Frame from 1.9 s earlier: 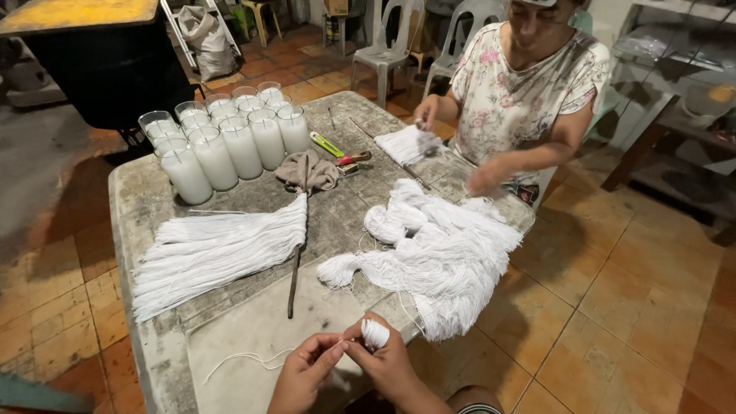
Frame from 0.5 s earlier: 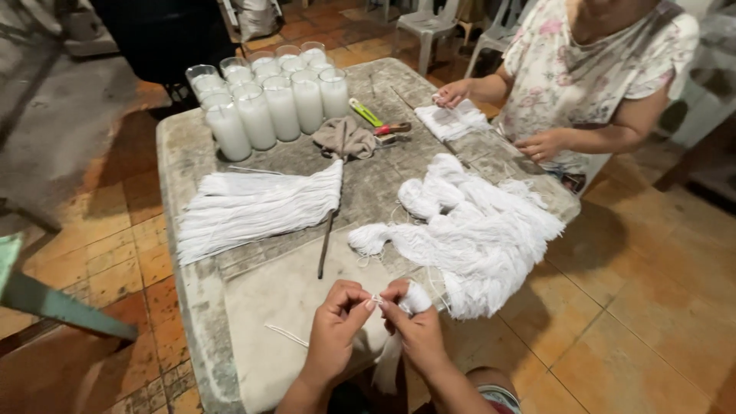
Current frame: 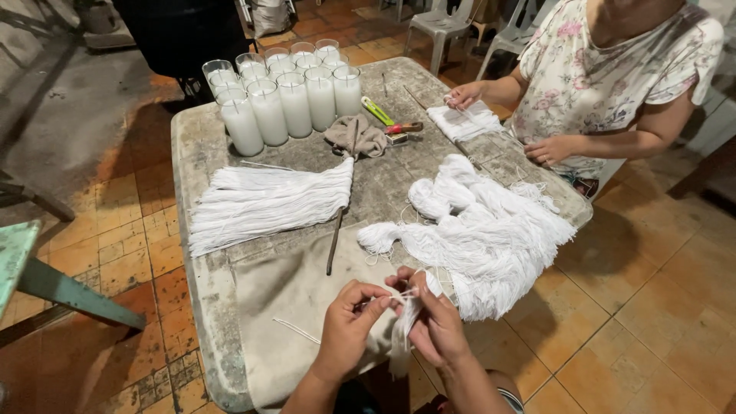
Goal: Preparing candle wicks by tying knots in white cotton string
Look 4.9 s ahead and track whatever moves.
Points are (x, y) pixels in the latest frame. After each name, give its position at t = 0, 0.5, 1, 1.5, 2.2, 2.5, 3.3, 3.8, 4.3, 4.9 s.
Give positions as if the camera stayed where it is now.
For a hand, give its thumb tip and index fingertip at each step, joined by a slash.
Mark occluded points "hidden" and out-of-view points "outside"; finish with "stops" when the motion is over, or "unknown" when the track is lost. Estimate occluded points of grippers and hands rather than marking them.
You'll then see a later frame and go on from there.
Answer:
metal rod with hanging white wicks: (279, 202) (279, 202) (279, 202) (279, 202) (279, 202) (279, 202) (279, 202) (272, 202) (268, 210) (289, 245)
small bunch of knotted white wicks: (407, 316) (413, 318) (414, 310) (409, 307) (389, 354) (383, 348) (433, 313) (448, 300) (466, 262) (449, 276)
beige cloth mat: (297, 310) (311, 314) (333, 301) (319, 305) (346, 328) stops
left hand: (387, 299)/(388, 296) (384, 313)/(392, 314) (315, 328)/(314, 316) (232, 263)/(234, 245) (388, 339)/(398, 336) (374, 336)/(373, 336) (362, 247)/(362, 247) (332, 215)/(331, 196) (271, 238)/(272, 218) (294, 298)/(304, 279)
right hand: (420, 284)/(402, 279) (384, 337)/(394, 282) (386, 325)/(389, 327) (382, 312)/(385, 315) (377, 391)/(374, 392) (379, 363)/(377, 353) (466, 285)/(454, 266) (451, 302)/(446, 293) (488, 224)/(497, 221) (465, 217)/(461, 213)

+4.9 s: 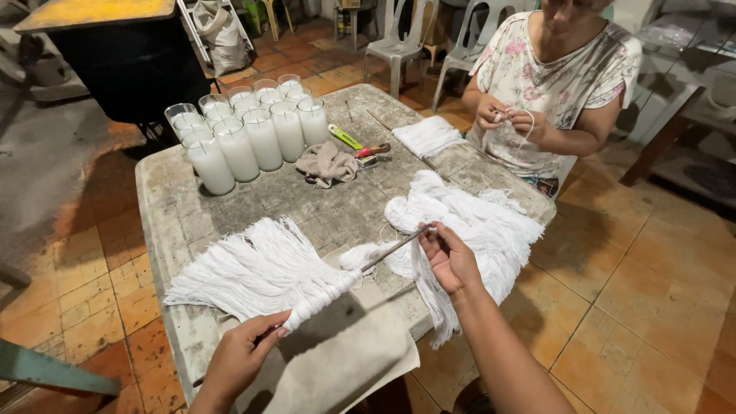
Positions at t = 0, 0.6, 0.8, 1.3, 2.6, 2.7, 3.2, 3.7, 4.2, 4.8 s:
metal rod with hanging white wicks: (270, 279) (268, 274) (263, 271) (238, 189) (188, 202) (157, 182) (239, 239) (246, 239) stops
small bunch of knotted white wicks: (432, 287) (432, 278) (344, 252) hidden hidden hidden hidden hidden hidden hidden
left hand: (281, 333)/(289, 312) (279, 327)/(286, 308) (273, 311)/(280, 294) (174, 205)/(180, 181) (72, 169)/(69, 145) (74, 156)/(67, 137) (304, 246)/(302, 219) (318, 256)/(323, 247) (315, 263)/(318, 253) (362, 265)/(351, 244)
right hand: (439, 228)/(435, 225) (400, 238)/(413, 219) (348, 272)/(351, 258) (394, 198)/(404, 158) (368, 283)/(380, 244) (358, 303)/(365, 263) (352, 312)/(358, 278) (354, 314)/(357, 291) (355, 315)/(356, 292) (361, 311)/(367, 304)

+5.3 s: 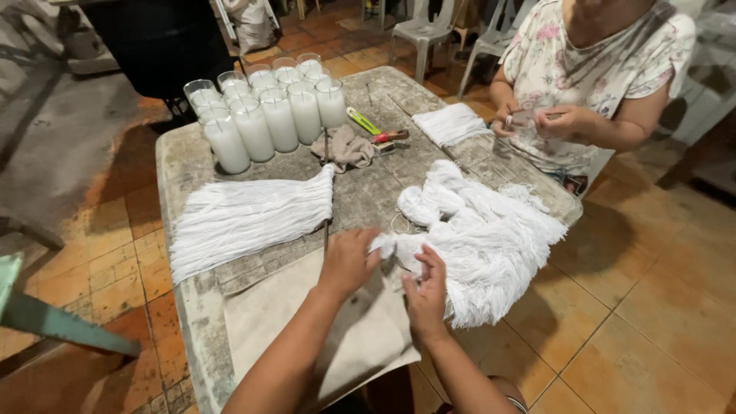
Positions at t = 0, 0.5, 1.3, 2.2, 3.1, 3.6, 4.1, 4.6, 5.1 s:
single white cotton string: hidden hidden (296, 264) (355, 314) (341, 309) (342, 307) (327, 271) (313, 226) (307, 214)
left hand: (378, 253)/(379, 230) (350, 282)/(354, 277) (224, 281)/(244, 281) (272, 295)/(271, 300) (261, 357)/(259, 352) (266, 342)/(261, 342) (226, 299)/(226, 298) (312, 214)/(313, 205) (307, 211)/(308, 212)
right hand: (402, 275)/(416, 257) (400, 280)/(402, 264) (376, 294)/(383, 251) (408, 280)/(404, 282) (438, 262)/(432, 259) (435, 264)/(429, 262) (405, 197)/(412, 195) (308, 209)/(306, 205) (310, 203)/(310, 202)

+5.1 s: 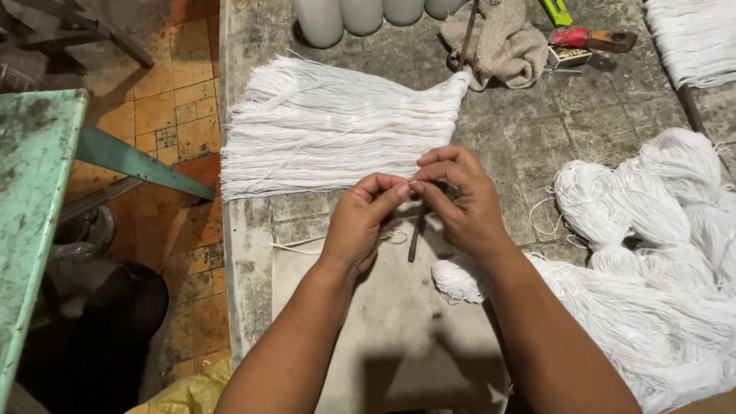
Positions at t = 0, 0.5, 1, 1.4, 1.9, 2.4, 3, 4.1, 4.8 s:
single white cotton string: (405, 195) (441, 223) (408, 183) (410, 183) (426, 180) (405, 226) (467, 206) (445, 210) (394, 224)
left hand: (406, 189)/(407, 184) (439, 219)/(439, 208) (405, 188)/(400, 180) (402, 185)/(401, 183) (412, 185)/(410, 177) (413, 193)/(412, 182) (439, 258)/(433, 259) (206, 175)/(215, 158) (391, 189)/(381, 183)
right hand: (415, 183)/(415, 178) (414, 193)/(403, 197) (415, 183)/(411, 182) (413, 187)/(414, 180) (446, 167)/(438, 180) (392, 259)/(393, 247) (556, 143)/(581, 122) (503, 145)/(523, 122) (413, 197)/(409, 194)

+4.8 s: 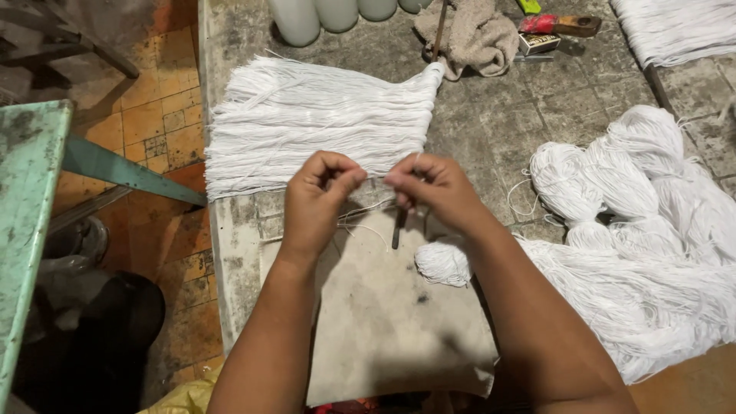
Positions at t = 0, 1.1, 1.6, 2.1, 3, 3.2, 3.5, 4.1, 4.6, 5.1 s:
single white cotton string: (374, 207) outside (474, 370) (462, 403) (402, 371) (401, 381) (397, 388) (449, 344) (453, 360) (476, 362)
single white cotton string: (377, 176) (437, 263) (431, 338) outside outside outside outside (413, 340) (448, 350) (446, 393)
left hand: (369, 173)/(359, 167) (318, 208)/(321, 206) (321, 170)/(325, 166) outside outside outside outside (288, 353)/(293, 348) (366, 353)/(363, 352) (309, 364)/(306, 362)
right hand: (390, 180)/(387, 177) (581, 298)/(576, 311) outside outside outside outside outside (563, 384)/(555, 369) (580, 409)/(577, 404) outside

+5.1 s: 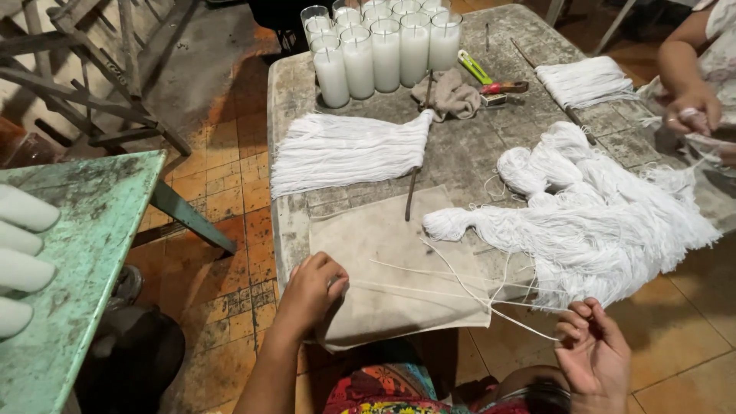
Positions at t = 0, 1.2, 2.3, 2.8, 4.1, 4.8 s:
single white cotton string: (471, 287) (426, 284) (506, 316) (522, 319) (595, 329) hidden
single white cotton string: (449, 294) (473, 310) (472, 308) (472, 314) (575, 328) hidden
left hand: (347, 279)/(344, 281) (465, 314)/(473, 286) (464, 307)/(465, 302) (466, 315)/(466, 314) (465, 328)/(462, 330) (455, 235)/(451, 234)
right hand: (594, 311)/(593, 306) (468, 316)/(468, 307) (475, 317)/(478, 317) (479, 315)/(481, 312) outside (468, 238)/(467, 208)

